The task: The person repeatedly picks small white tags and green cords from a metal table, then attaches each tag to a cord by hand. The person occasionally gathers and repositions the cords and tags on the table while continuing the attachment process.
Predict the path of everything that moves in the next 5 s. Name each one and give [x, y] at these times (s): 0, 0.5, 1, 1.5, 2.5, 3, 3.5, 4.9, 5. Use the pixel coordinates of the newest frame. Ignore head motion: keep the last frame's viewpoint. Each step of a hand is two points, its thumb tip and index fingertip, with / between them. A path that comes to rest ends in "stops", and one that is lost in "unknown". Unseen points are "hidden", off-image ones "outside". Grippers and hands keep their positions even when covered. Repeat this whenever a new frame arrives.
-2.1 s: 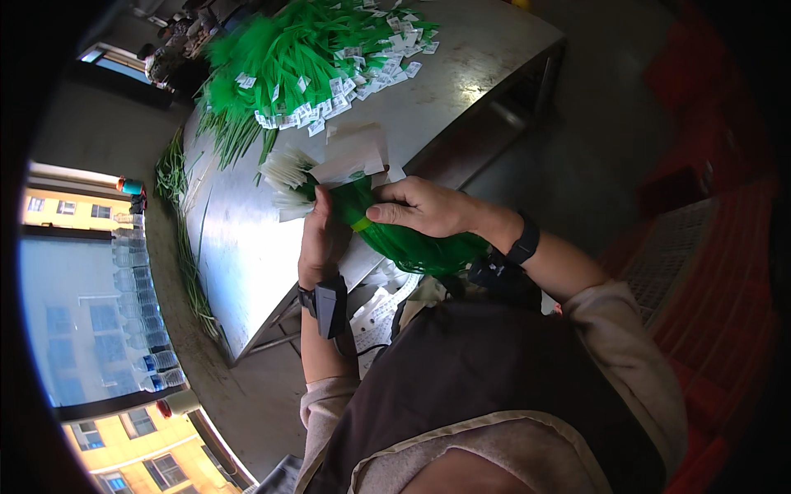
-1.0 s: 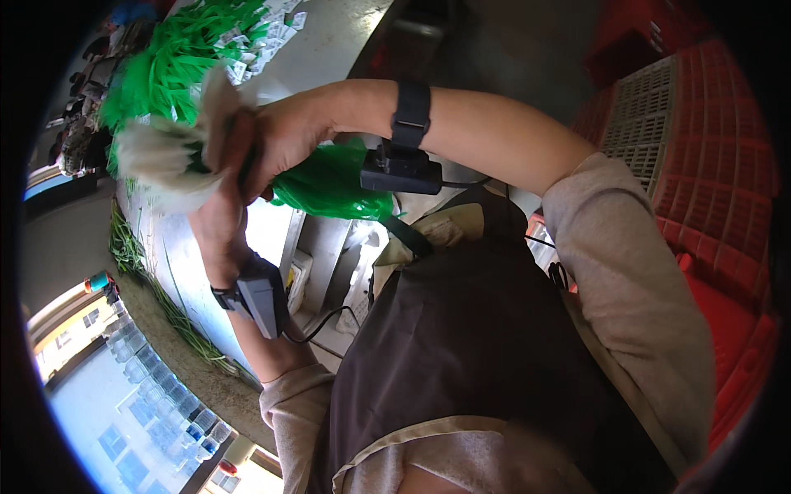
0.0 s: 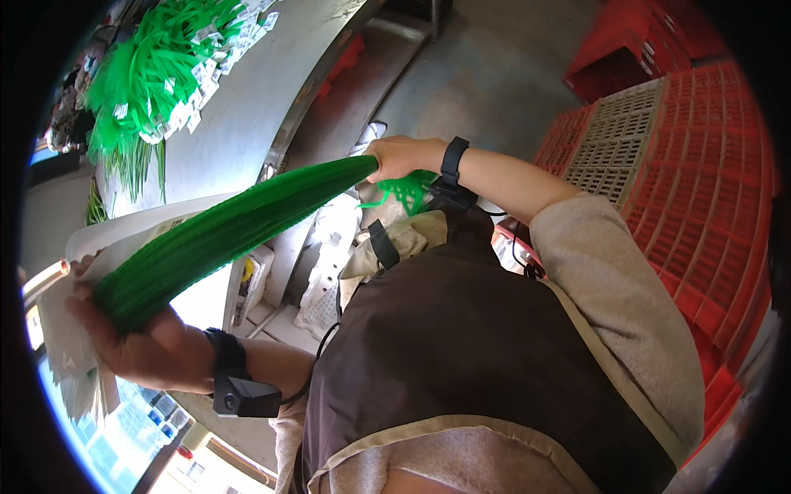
bundle of green mesh sleeves with white tags: [241, 222] [258, 288] [248, 334] [262, 330] [266, 128] [196, 173] hidden [192, 237] [192, 237]
white strip of sticker labels: [105, 235] [134, 341] [153, 399] [166, 416] [260, 338] [259, 326] [251, 342] [230, 295] [233, 291]
left hand: [75, 313]/[76, 281] [128, 408]/[122, 385] [158, 456]/[157, 442] [177, 461]/[179, 451] [270, 342]/[265, 338] [269, 336]/[267, 333] [266, 352]/[257, 345] [220, 299]/[222, 287] [220, 295]/[226, 283]
right hand: [372, 182]/[378, 175] [387, 193]/[386, 185] [333, 226]/[324, 220] [348, 188]/[340, 181] [174, 131]/[170, 121] unknown

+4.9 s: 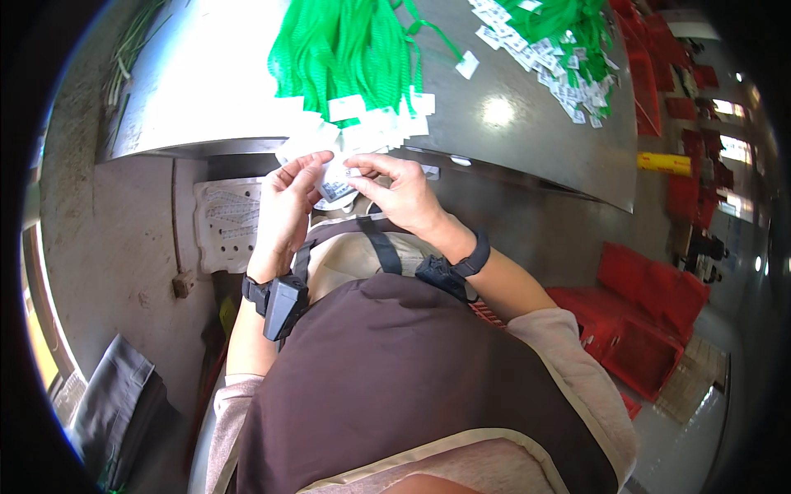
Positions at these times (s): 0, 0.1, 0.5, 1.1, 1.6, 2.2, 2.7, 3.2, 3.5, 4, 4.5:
white strip of sticker labels: [331, 180] [339, 182] [358, 202] [384, 220] [401, 178] [390, 188] [401, 175] [395, 182] [371, 182] [381, 183] [381, 185]
green mesh sleeve with white tag: [442, 40] [442, 40] [442, 40] [431, 53] [464, 16] [464, 16] [464, 16] hidden hidden hidden hidden
green mesh sleeve with white tag: hidden hidden hidden hidden hidden [400, 100] [453, 66] [480, 37] [480, 37] [480, 37] hidden
green mesh sleeve with white tag: hidden hidden hidden hidden hidden hidden hidden hidden [414, 77] [480, 60] [473, 54]
left hand: [315, 163]/[328, 157] [317, 160]/[330, 155] [355, 199]/[360, 206] [388, 231]/[376, 215] [377, 167]/[391, 161] [374, 175]/[382, 173] [397, 176]/[397, 170] [370, 162]/[379, 157] [355, 167]/[357, 164] [364, 179]/[367, 171] [352, 168]/[360, 162]
right hand: [353, 183]/[348, 165] [360, 184]/[356, 170] [490, 66]/[491, 63] [459, 60]/[457, 53] [435, 158]/[422, 144] [431, 128]/[431, 125] [483, 96]/[484, 85] [418, 179]/[412, 170] [442, 111]/[444, 110] [484, 86]/[492, 65] [405, 179]/[399, 171]

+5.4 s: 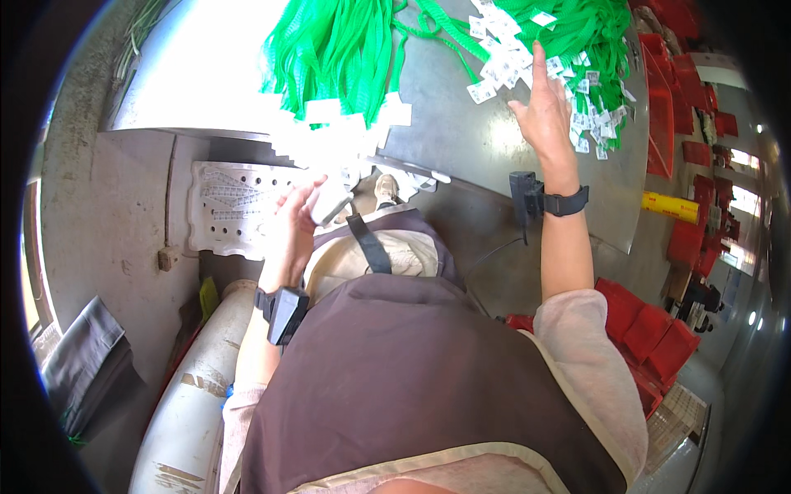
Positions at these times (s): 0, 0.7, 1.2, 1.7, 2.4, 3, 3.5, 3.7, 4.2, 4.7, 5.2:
white strip of sticker labels: [329, 201] [305, 200] [328, 211] [334, 202] [299, 204] [332, 196] [305, 202] [305, 203] [318, 198] [315, 205] [330, 196]
green mesh sleeve with white tag: hidden [359, 103] [474, 60] [462, 58] hidden hidden hidden hidden hidden hidden hidden
green mesh sleeve with white tag: hidden hidden hidden hidden [320, 89] [453, 52] hidden hidden hidden hidden hidden
green mesh sleeve with white tag: hidden hidden hidden hidden hidden hidden [327, 111] [327, 109] [468, 57] [473, 57] [465, 47]
left hand: [307, 187]/[318, 179] [276, 196]/[286, 188] [308, 200]/[317, 187] [308, 182]/[322, 173] [288, 205]/[287, 194] [304, 175]/[321, 166] [282, 191]/[289, 185] [303, 203]/[296, 190] [293, 190]/[304, 180] [295, 191]/[305, 185] [314, 194]/[316, 179]
right hand: [492, 91]/[498, 66] [365, 133]/[372, 130] [485, 86]/[496, 51] [359, 199]/[356, 190] [337, 110]/[343, 106] [356, 200]/[347, 185] [358, 136]/[360, 132] [353, 129]/[356, 124] [509, 96]/[529, 69] [505, 95]/[515, 83] [485, 57]/[494, 54]

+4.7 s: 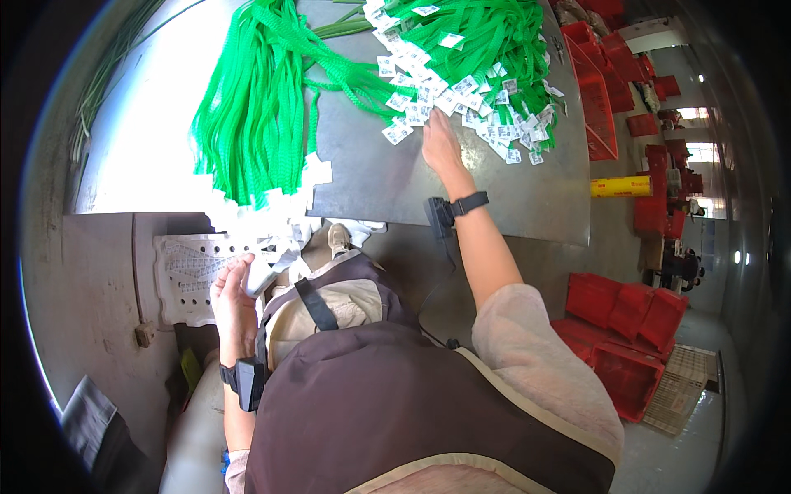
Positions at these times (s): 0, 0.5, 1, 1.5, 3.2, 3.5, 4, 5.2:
green mesh sleeve with white tag: [383, 99] [372, 91] [343, 115] hidden hidden hidden hidden hidden
green mesh sleeve with white tag: hidden hidden hidden hidden hidden [259, 198] [347, 105] hidden
left hand: [238, 265]/[246, 257] [254, 265]/[254, 250] [235, 259]/[247, 245] [235, 258]/[248, 246] [238, 263]/[246, 258] [257, 261]/[263, 256] [241, 264]/[247, 254] [228, 271]/[237, 264]
right hand: [423, 128]/[432, 113] [396, 96]/[405, 89] [278, 268]/[269, 251] [279, 268]/[274, 259] [285, 228]/[290, 226] [277, 218]/[280, 213] [356, 153]/[356, 119] [279, 186]/[282, 186]

